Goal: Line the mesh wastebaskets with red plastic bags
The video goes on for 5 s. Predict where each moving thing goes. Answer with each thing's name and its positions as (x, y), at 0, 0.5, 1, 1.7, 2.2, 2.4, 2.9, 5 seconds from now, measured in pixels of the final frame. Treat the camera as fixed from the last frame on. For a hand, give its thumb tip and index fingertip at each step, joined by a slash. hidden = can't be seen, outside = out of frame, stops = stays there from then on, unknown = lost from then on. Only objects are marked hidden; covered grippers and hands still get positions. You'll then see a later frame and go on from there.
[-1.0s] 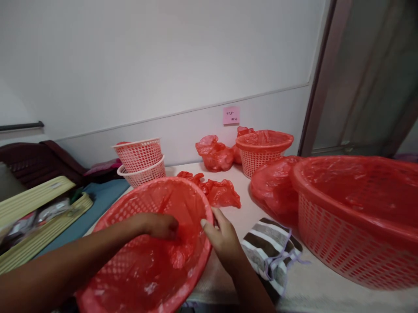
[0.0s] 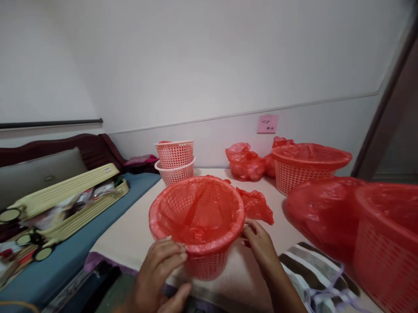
pink mesh wastebasket with red liner: (198, 226) (199, 227) (199, 227) (198, 226) (198, 228) (199, 228) (199, 227) (190, 232)
left hand: (181, 275)/(185, 254) (155, 211)/(157, 212) (164, 219)/(164, 216) (156, 215)/(158, 209) (161, 239)/(162, 234) (163, 245)/(162, 241) (162, 244)/(161, 242) unknown
right hand: (241, 223)/(238, 220) (242, 235)/(242, 232) (239, 235)/(237, 234) (236, 238)/(233, 237) (237, 240)/(234, 239) (236, 240)/(232, 238) (237, 241)/(233, 240) (226, 256)/(211, 240)

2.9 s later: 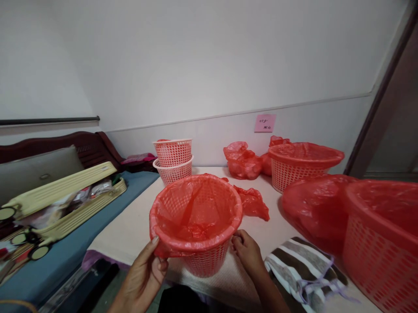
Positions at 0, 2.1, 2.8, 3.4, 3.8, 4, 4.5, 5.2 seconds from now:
pink mesh wastebasket with red liner: (197, 223) (189, 228) (195, 229) (198, 228) (240, 201) (261, 164) (260, 152) (230, 176)
right hand: (234, 237)/(231, 236) (224, 249)/(209, 234) (231, 268)/(216, 255) (236, 257)/(225, 258) (282, 200)/(278, 197) (292, 177)/(289, 174) (271, 165)/(269, 163) (258, 177)/(258, 177)

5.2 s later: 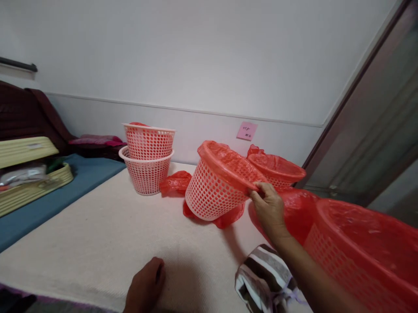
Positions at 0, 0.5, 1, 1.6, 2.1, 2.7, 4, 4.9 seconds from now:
pink mesh wastebasket with red liner: (221, 183) (247, 161) (212, 194) (238, 175) (236, 183) (234, 182) stops
empty crumpled red plastic bag: (225, 217) (225, 217) (179, 222) (188, 219) stops
right hand: (252, 189)/(250, 189) (256, 185)/(252, 183) (238, 196)/(237, 197) (252, 186)/(250, 184) (245, 186)/(242, 183) (244, 187)/(242, 179) (253, 188)/(253, 184) (245, 182)/(245, 179)

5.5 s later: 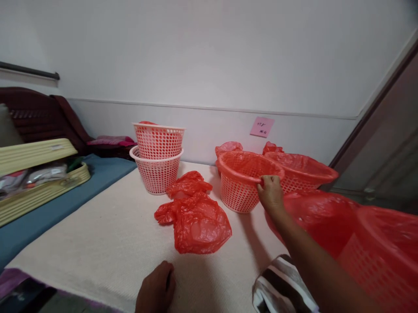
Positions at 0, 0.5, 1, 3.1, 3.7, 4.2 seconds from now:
empty crumpled red plastic bag: (198, 224) (198, 224) (198, 224) (180, 225) (167, 221) (168, 221)
left hand: (170, 274)/(172, 276) (171, 273)/(173, 276) (170, 273)/(173, 276) (168, 252)/(174, 239) (155, 244)/(156, 233) (154, 242)/(155, 233)
right hand: (259, 183)/(259, 179) (256, 181)/(255, 179) (250, 209)/(250, 199) (197, 265)/(187, 254) (194, 270)/(187, 258) (188, 276)/(181, 271)

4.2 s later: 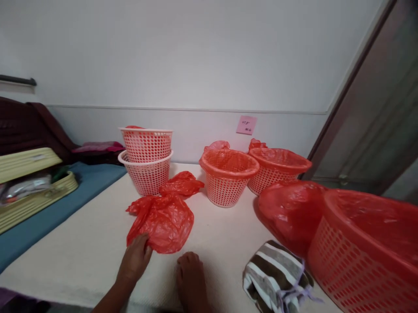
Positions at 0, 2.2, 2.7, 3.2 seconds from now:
pale pink mesh wastebasket: (148, 145) (150, 147) (140, 140) (115, 125)
filled red plastic bag: hidden (150, 148) (144, 145) (118, 136)
left hand: (148, 245)/(150, 236) (142, 138)/(140, 126) (139, 144)/(135, 142) (92, 161)/(89, 160)

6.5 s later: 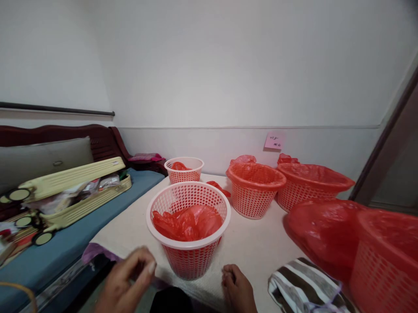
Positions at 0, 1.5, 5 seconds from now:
filled red plastic bag: (188, 224) (198, 225) (280, 251)
right hand: (226, 271)/(223, 274) (222, 278)/(219, 279) unknown

